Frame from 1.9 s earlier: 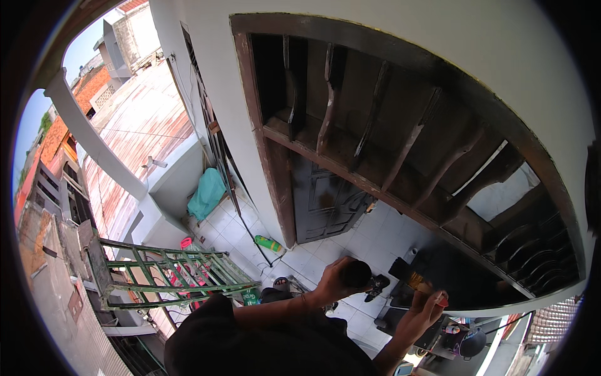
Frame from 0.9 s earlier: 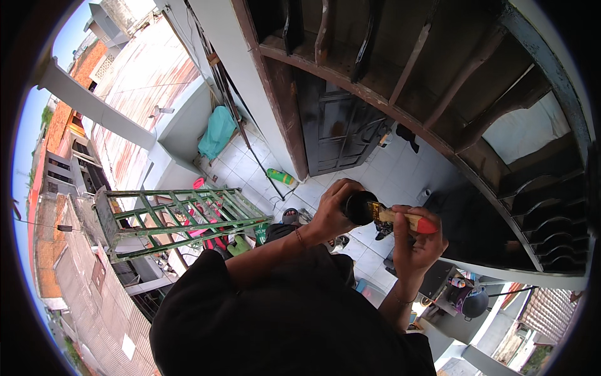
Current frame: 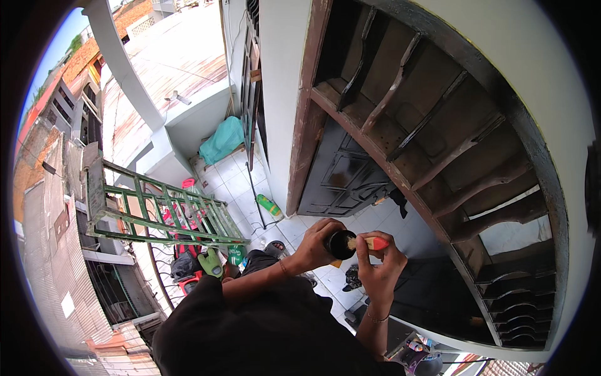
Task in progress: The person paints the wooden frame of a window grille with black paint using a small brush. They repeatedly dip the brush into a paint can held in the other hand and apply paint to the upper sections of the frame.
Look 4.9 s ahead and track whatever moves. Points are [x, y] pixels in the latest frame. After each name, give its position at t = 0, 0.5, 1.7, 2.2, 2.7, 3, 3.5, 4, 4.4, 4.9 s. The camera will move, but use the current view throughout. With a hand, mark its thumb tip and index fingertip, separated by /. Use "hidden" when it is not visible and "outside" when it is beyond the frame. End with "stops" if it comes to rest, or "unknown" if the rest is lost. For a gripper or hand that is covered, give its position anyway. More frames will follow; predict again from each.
small black paint can: [340, 244] [335, 232] [355, 224] [375, 261] [372, 254] [364, 237] [338, 209] [313, 188] [284, 182] [269, 189]
paintbrush with red-tipped handle: [361, 243] [359, 229] [405, 266] [409, 297] [402, 272] [373, 259] [372, 219] [349, 192] [365, 90] [344, 18]
left hand: [346, 252]/[344, 230] [340, 240]/[338, 218] [363, 246]/[375, 223] [374, 275]/[384, 255] [369, 263]/[378, 242] [359, 251]/[364, 226] [341, 221]/[337, 197] [320, 198]/[312, 178] [293, 188]/[281, 174] [278, 197]/[266, 181]
right hand: [357, 239]/[365, 237] [353, 224]/[361, 224] [400, 262]/[408, 263] [412, 295]/[416, 296] [395, 275]/[409, 272] [364, 273]/[369, 271] [384, 219]/[389, 220] [369, 192]/[365, 193] [374, 96]/[378, 93] [351, 18]/[354, 15]

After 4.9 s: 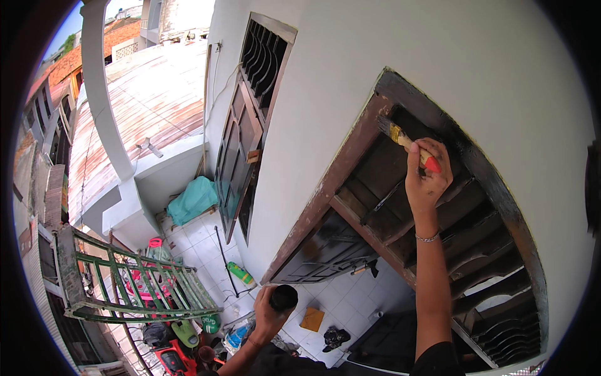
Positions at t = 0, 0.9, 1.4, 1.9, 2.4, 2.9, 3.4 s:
small black paint can: [284, 298] [287, 307] [294, 310] [293, 310] [292, 314] stops
paintbrush with red-tipped handle: [406, 142] [395, 157] [403, 140] [385, 146] [381, 168] [390, 159] [372, 172]
left hand: [294, 305]/[280, 290] [297, 309]/[283, 299] [304, 314]/[291, 302] [303, 314]/[290, 302] [302, 318]/[289, 304] stops
right hand: [414, 145]/[418, 143] [396, 162]/[400, 170] [398, 149]/[403, 157] [385, 150]/[389, 157] [383, 172]/[386, 179] [388, 169]/[391, 177] [374, 176]/[376, 185]

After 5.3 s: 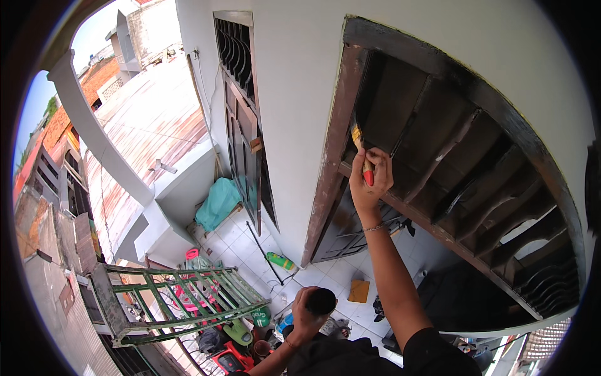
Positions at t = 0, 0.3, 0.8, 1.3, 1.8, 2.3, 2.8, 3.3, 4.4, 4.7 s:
paintbrush with red-tipped handle: [360, 147] [362, 153] [344, 166] [348, 171] [357, 166] [351, 169] [342, 176] [346, 180] [340, 186] [340, 188]
right hand: [362, 154]/[367, 160] [360, 160]/[364, 166] [341, 170]/[345, 174] [352, 173]/[356, 179] [359, 171]/[363, 176] [351, 174]/[355, 179] [343, 178]/[347, 183] [348, 182]/[352, 187] [338, 190]/[342, 194] [338, 190]/[342, 194]

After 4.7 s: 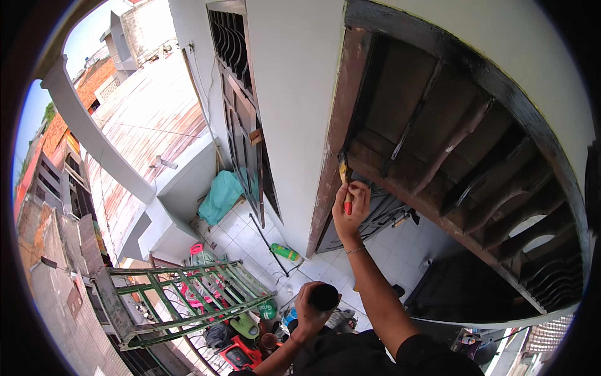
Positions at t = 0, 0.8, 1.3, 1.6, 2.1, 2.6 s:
paintbrush with red-tipped handle: [345, 180] [352, 169] [350, 176] [346, 181] [347, 174] [352, 165]
right hand: [343, 183]/[347, 187] [351, 173]/[356, 177] [351, 179]/[354, 184] [344, 182]/[348, 186] [350, 176]/[354, 182] [354, 170]/[359, 175]

